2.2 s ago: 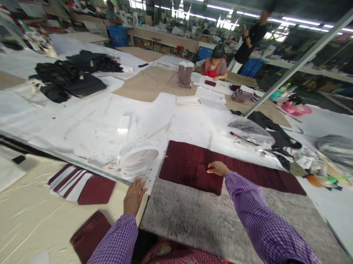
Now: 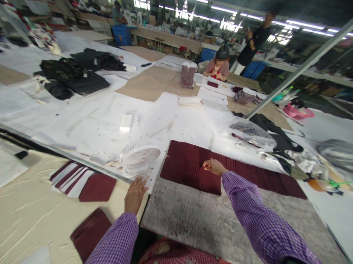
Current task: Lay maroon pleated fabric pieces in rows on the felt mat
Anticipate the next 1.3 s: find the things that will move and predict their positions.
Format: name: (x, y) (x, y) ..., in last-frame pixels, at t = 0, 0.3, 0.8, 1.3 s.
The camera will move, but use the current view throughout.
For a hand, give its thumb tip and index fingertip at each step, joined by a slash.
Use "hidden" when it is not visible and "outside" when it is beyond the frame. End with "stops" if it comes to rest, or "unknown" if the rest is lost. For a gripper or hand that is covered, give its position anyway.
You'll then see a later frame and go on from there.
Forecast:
right hand: (204, 168)/(205, 167) (203, 167)/(204, 165) (200, 167)/(199, 159) (177, 169)/(182, 158)

